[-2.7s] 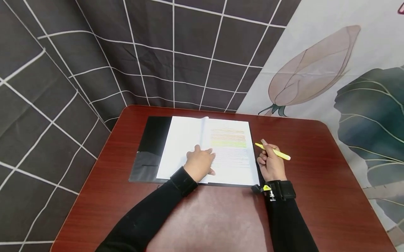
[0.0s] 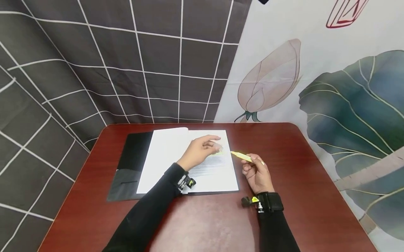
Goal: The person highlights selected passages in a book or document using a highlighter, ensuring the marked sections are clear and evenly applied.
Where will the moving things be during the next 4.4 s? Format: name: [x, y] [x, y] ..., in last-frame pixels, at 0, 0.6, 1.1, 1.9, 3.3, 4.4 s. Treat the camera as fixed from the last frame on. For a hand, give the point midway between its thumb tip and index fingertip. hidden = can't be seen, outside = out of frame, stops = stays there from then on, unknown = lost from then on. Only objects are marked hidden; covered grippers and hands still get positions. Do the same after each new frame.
yellow highlighter: [246, 158] [232, 160] [231, 162] [215, 161] [244, 146] [246, 154]
translucent highlighter cap: [218, 147] [215, 154] [217, 157] [205, 152] [242, 142] [241, 142]
left hand: [221, 145] [216, 154] [218, 157] [215, 155] [152, 171] [187, 154]
right hand: [252, 157] [242, 161] [235, 161] [225, 169] [237, 160] [218, 174]

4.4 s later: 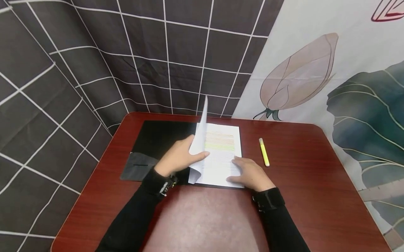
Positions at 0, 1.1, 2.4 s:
white document pages: [201, 143] [216, 153] [211, 155]
right hand: [234, 170] [228, 175] [223, 174]

